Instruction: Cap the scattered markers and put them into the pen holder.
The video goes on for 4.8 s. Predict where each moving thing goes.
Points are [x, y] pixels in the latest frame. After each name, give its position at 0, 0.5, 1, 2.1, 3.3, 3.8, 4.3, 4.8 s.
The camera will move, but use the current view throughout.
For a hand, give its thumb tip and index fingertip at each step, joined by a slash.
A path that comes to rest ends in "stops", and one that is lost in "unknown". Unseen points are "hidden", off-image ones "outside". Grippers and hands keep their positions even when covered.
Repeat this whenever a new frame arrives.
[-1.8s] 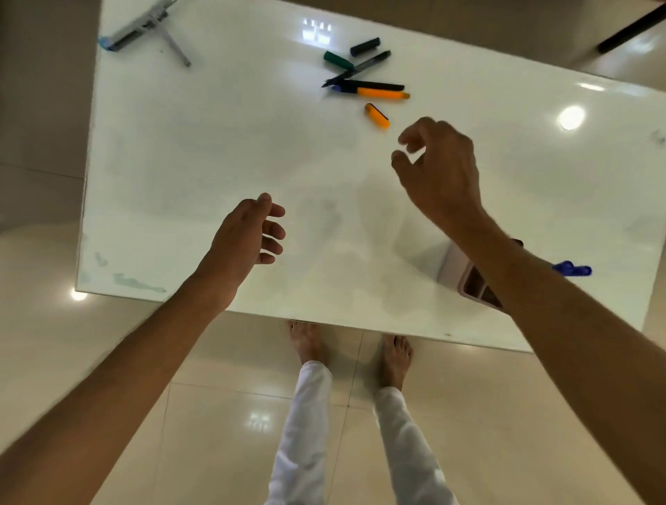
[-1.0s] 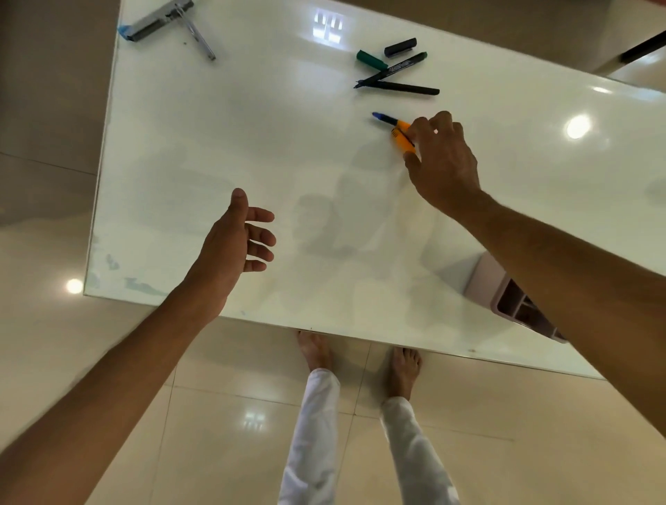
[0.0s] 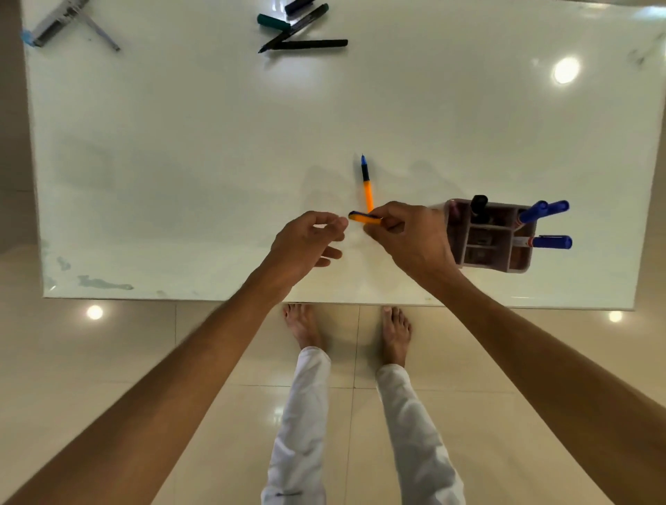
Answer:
orange pen: [367, 187] [390, 189] [362, 199] [384, 266] [465, 239] [462, 231] [460, 223] [460, 223]
orange pen cap: [364, 218] [340, 217] [296, 212] [363, 255] [477, 200] [472, 204] [467, 208] [467, 208]
black pen with blue tip: [310, 44] [310, 44] [310, 44] [310, 44] [310, 44] [310, 44] [311, 70] [350, 124]
left hand: [345, 219]/[344, 223] [330, 212]/[333, 218] [289, 205]/[296, 214] [361, 233]/[368, 259] [283, 175]/[318, 200] [176, 156]/[221, 179] [146, 161]/[192, 181] [178, 149]/[221, 173]
right hand: [369, 225]/[371, 218] [382, 214]/[397, 205] [381, 222]/[381, 222] [410, 265]/[397, 275] [482, 202]/[490, 192] [329, 111]/[328, 81] [336, 71]/[334, 63] [358, 129]/[370, 143]

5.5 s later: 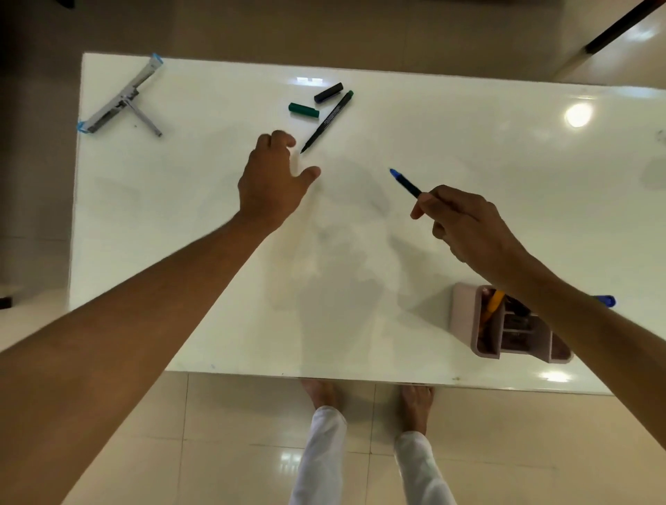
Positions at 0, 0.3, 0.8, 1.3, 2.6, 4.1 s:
black pen with blue tip: [415, 192] [427, 231] [460, 251] [480, 218] [487, 259] [604, 306]
dark pen cap: [328, 93] [328, 93] [328, 93] [334, 86] [380, 224] outside
black marker with green end: [328, 121] [344, 123] [370, 216] [388, 206] stops
left hand: [315, 171]/[290, 149] [318, 152]/[313, 146] [333, 215]/[331, 208] [335, 93]/[318, 77] [419, 234]/[418, 236] [353, 180]/[362, 200]
right hand: [428, 192]/[419, 218] [434, 222]/[434, 263] [467, 242]/[472, 288] [494, 216]/[470, 231] [494, 258]/[484, 244] [584, 301]/[578, 306]

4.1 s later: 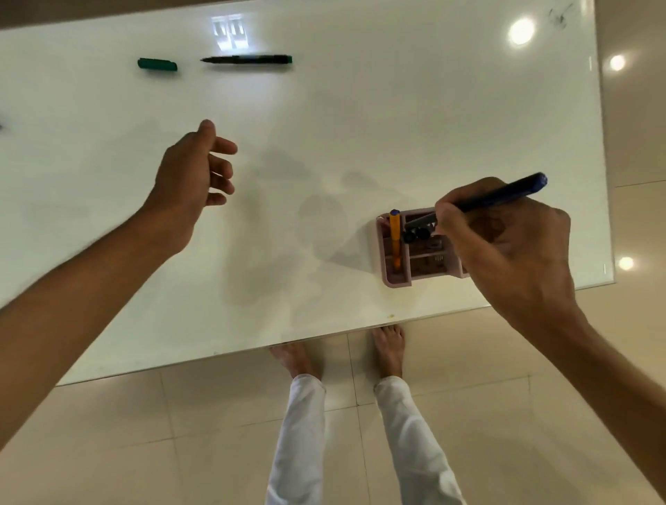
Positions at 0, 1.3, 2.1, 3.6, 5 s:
black pen with blue tip: [473, 202] [400, 247] stops
dark pen cap: [523, 186] [412, 239] stops
black marker with green end: [248, 59] [298, 124] [60, 224] [243, 197] [232, 201]
green marker cap: [157, 65] [157, 65] [148, 65] [310, 211] hidden
left hand: [212, 129]/[234, 151] [308, 124]/[306, 121] [54, 200]/[45, 196] [225, 166]/[210, 176] [192, 167]/[208, 185]
right hand: [450, 202]/[447, 209] [431, 235]/[440, 242] [171, 106]/[142, 65] [307, 218]/[320, 210] [268, 198]/[268, 206]

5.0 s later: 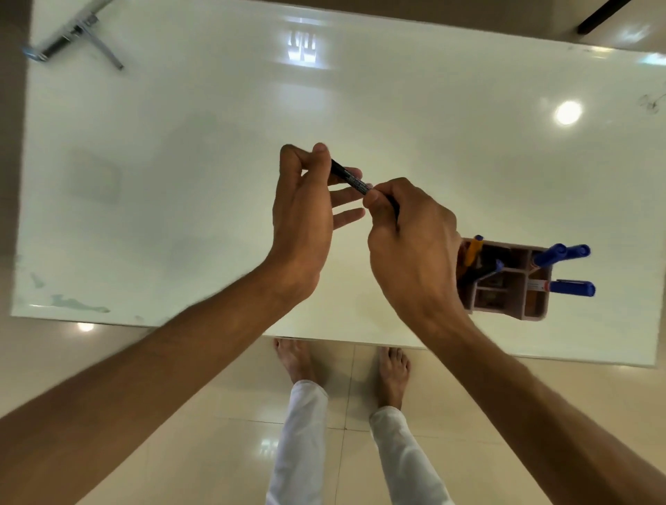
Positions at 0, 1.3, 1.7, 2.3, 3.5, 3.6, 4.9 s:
black marker with green end: [355, 183] [473, 222] [493, 284] [464, 290] hidden hidden [461, 258]
green marker cap: hidden [545, 230] [536, 290] [475, 281] hidden hidden [471, 243]
metal stapler with blue ends: [73, 31] [85, 33] [166, 65] [342, 168] [565, 296] [574, 298] [527, 328]
left hand: [319, 144]/[325, 165] [138, 75]/[119, 58] [166, 107]/[178, 110] [325, 192]/[336, 185] [575, 296]/[592, 288] [586, 301]/[595, 284] [351, 259]/[342, 259]
right hand: [380, 191]/[371, 199] [495, 206]/[492, 208] [506, 293]/[510, 290] [481, 295]/[492, 277] [630, 286]/[532, 267] [600, 304]/[540, 277] [563, 332]/[519, 324]

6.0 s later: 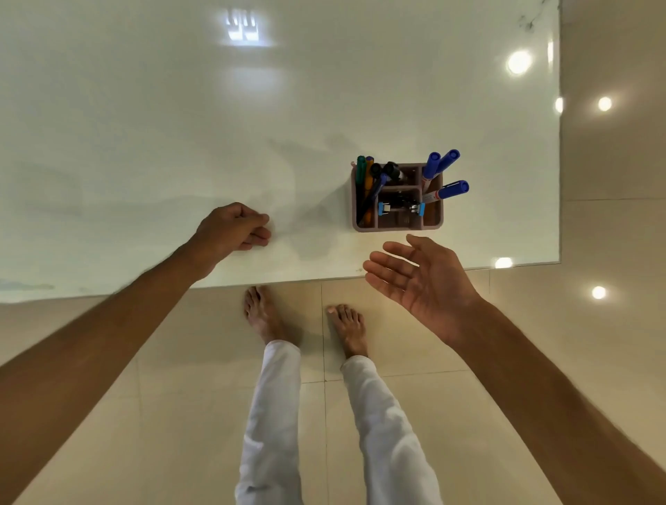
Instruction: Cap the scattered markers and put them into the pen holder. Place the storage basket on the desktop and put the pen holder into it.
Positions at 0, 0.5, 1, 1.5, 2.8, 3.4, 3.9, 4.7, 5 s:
gray perforated storage basket: hidden [166, 278] [166, 278] [166, 278] [204, 317] [189, 437] [126, 333] [159, 177] [149, 178]
left hand: [269, 219]/[265, 225] [201, 315]/[206, 315] [117, 423]/[132, 415] [147, 365]/[152, 361] [174, 364]/[165, 348] [141, 491]/[124, 465] [43, 416]/[18, 381] [93, 255]/[88, 231] [85, 251]/[87, 234]
right hand: [401, 243]/[378, 251] [352, 307]/[340, 315] [272, 389]/[271, 390] [243, 308]/[244, 301] [281, 315]/[279, 301] [301, 430]/[297, 408] [296, 329]/[286, 306] [294, 197]/[295, 177] [292, 233]/[299, 216]

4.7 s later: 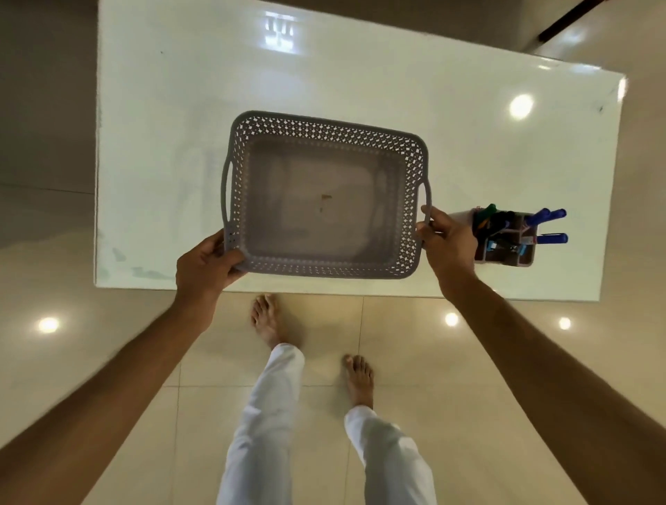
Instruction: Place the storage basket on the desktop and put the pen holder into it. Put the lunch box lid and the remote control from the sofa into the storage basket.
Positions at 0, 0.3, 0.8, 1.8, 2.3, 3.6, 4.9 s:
green marker cap: [487, 212] [487, 212] [487, 212] [496, 162] [385, 196] [266, 268] hidden
metal stapler with blue ends: [505, 248] [505, 248] [505, 248] [545, 164] [439, 172] [304, 225] [304, 225]
pink pen holder: [499, 238] [499, 238] [499, 238] [520, 156] [414, 161] [291, 231] [291, 231]
gray perforated storage basket: [326, 197] [324, 202] [345, 200] stops
left hand: [245, 254]/[238, 232] [242, 251]/[236, 235] [256, 235]/[249, 223] [260, 240]/[253, 225] [260, 252]/[257, 233] [249, 272]/[249, 240] unknown
right hand: [424, 226]/[424, 208] [426, 257]/[428, 243] [495, 250]/[485, 255] [527, 180]/[526, 167] [435, 188]/[428, 167] [326, 246]/[317, 244] unknown

